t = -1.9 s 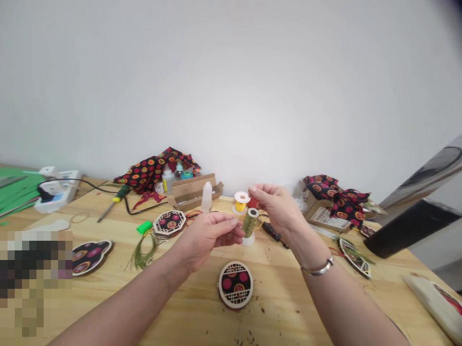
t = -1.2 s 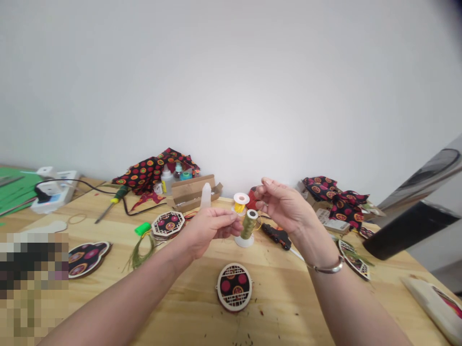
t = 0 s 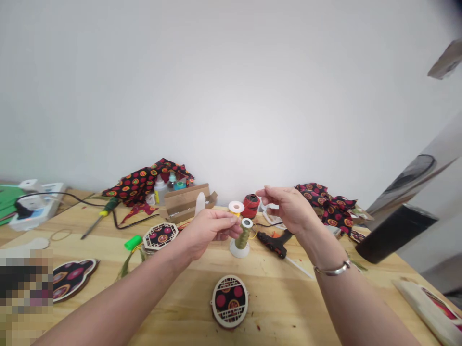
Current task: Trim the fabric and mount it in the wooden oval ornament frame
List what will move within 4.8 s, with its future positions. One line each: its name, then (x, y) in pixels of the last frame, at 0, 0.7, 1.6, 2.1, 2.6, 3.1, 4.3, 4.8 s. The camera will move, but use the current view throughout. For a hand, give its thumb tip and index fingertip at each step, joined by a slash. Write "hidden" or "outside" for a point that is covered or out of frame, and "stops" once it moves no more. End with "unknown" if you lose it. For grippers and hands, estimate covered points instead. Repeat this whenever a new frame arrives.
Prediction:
thin olive-green thread: (256, 197) (244, 230) (246, 224) (247, 226) (245, 214) (244, 214) (222, 308) (229, 317)
left hand: (243, 220)/(242, 225) (249, 227)/(250, 234) (249, 225)/(249, 236) (245, 224)/(245, 231) (249, 217)/(251, 222) (247, 219)/(248, 223) (231, 294)/(234, 325) (231, 293)/(232, 301)
right hand: (263, 187)/(257, 196) (243, 227)/(231, 207) (250, 221)/(250, 230) (252, 226)/(253, 234) (247, 213)/(245, 215) (244, 205)/(242, 211) (230, 307)/(230, 325) (236, 322)/(233, 341)

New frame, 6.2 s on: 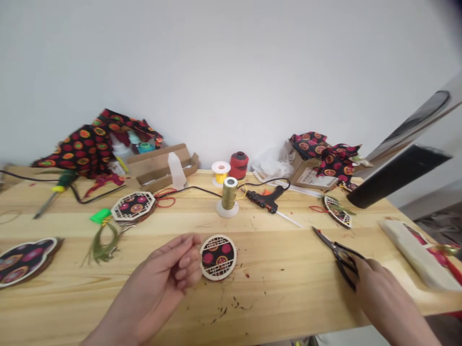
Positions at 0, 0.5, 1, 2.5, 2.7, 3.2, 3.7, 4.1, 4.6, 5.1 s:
black-handled scissors: (344, 257) (337, 282) (255, 303) (267, 264) (269, 262) (287, 260) (266, 287) (251, 281) (247, 278) (247, 281)
thin olive-green thread: hidden hidden (215, 213) (214, 217) (213, 217) (213, 225) (211, 243) (209, 247) (209, 251) (208, 254)
left hand: (197, 240)/(199, 243) (189, 229)/(193, 228) (203, 216)/(209, 214) (202, 223)/(205, 227) (204, 227)/(207, 232) (212, 231)/(215, 237) (211, 245)/(213, 261) (213, 250)/(216, 268) (212, 253)/(218, 269) (213, 255)/(216, 271)
right hand: (365, 275)/(351, 261) (323, 293)/(319, 290) (296, 282)/outside (295, 244)/(253, 280) (301, 243)/(257, 274) (309, 247)/(282, 278) (272, 302)/(263, 305) (247, 278)/(252, 310) (245, 277)/(255, 305) (244, 292)/(267, 298)

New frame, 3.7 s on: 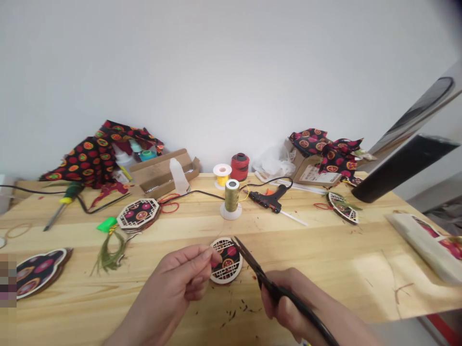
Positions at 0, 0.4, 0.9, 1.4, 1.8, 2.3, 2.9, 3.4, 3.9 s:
black-handled scissors: (273, 289) (257, 285) (252, 281) (253, 285) (319, 262) (328, 249) (338, 254) stops
thin olive-green thread: (216, 247) (215, 251) (214, 255) (214, 258) (167, 236) (161, 245) (153, 257) stops
left hand: (216, 249)/(219, 264) (218, 254)/(223, 271) (218, 257)/(224, 273) (218, 259)/(222, 275) (167, 244)/(172, 246) (130, 241)/(135, 239) (155, 268)/(158, 271) stops
right hand: (280, 305)/(272, 307) (253, 281)/(261, 313) (251, 280)/(264, 308) (251, 295)/(275, 300) (318, 271)/(328, 274) (319, 240)/(318, 246) (205, 241)/(208, 247) (202, 239)/(201, 251) (253, 97)/(246, 107)

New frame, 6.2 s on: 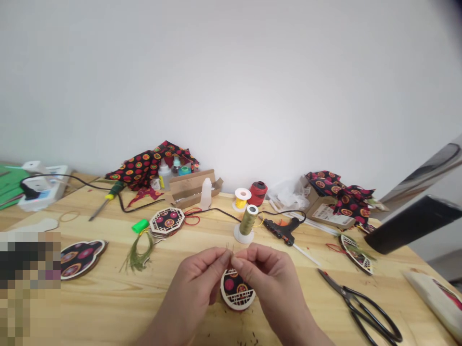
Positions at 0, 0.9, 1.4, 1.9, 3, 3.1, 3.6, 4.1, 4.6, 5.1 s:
thin olive-green thread: (231, 251) (238, 232) (241, 238) (242, 236) (247, 244) (246, 244) (245, 236) (248, 237) (246, 238) (244, 237)
left hand: (234, 250)/(230, 277) (235, 239)/(235, 253) (244, 239)/(240, 260) (244, 239)/(242, 265) (251, 247)/(253, 265) (252, 247)/(254, 266) (246, 241)/(251, 248) (253, 246)/(254, 251) (252, 247)/(251, 251) (240, 241)/(248, 246)
right hand: (230, 257)/(234, 269) (245, 221)/(239, 233) (241, 235)/(244, 240) (242, 232)/(247, 241) (249, 243)/(243, 239) (247, 244)/(246, 243) (246, 234)/(251, 240) stops

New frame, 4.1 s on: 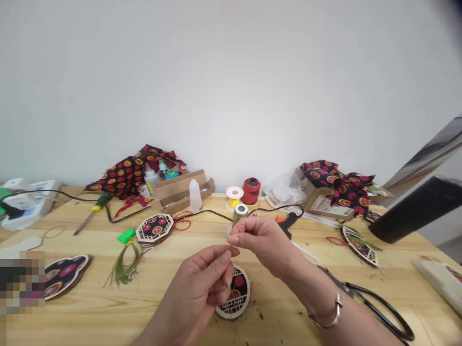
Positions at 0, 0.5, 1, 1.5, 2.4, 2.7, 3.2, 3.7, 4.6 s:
thin olive-green thread: (229, 243) (227, 244) (226, 242) (228, 243) (213, 238) (211, 241) (210, 238) (205, 223) (228, 242)
left hand: (235, 253)/(237, 257) (234, 253)/(234, 257) (223, 246)/(232, 252) (232, 249)/(237, 256) (213, 237)/(216, 226) (209, 235)/(215, 223) (194, 229)/(201, 220) (174, 224)/(179, 218) unknown
right hand: (228, 239)/(234, 246) (227, 239)/(234, 246) (228, 238)/(234, 244) (228, 237)/(233, 244) (226, 232)/(212, 225) (214, 251)/(201, 257) (220, 242)/(230, 256) (230, 228)/(241, 241) (230, 236)/(234, 246)

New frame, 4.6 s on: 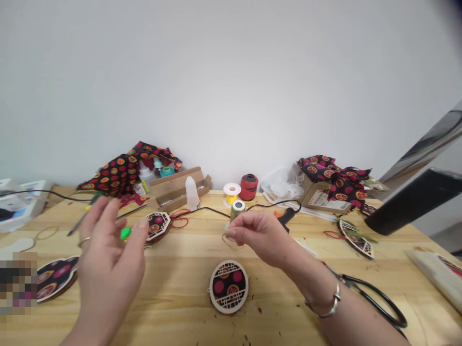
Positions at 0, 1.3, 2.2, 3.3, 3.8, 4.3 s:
thin olive-green thread: (225, 238) (224, 250) (226, 246) (218, 248) (217, 248) (210, 238)
right hand: (227, 232)/(231, 242) (230, 243)/(230, 254) (233, 233)/(232, 242) (379, 305)/(361, 293) unknown

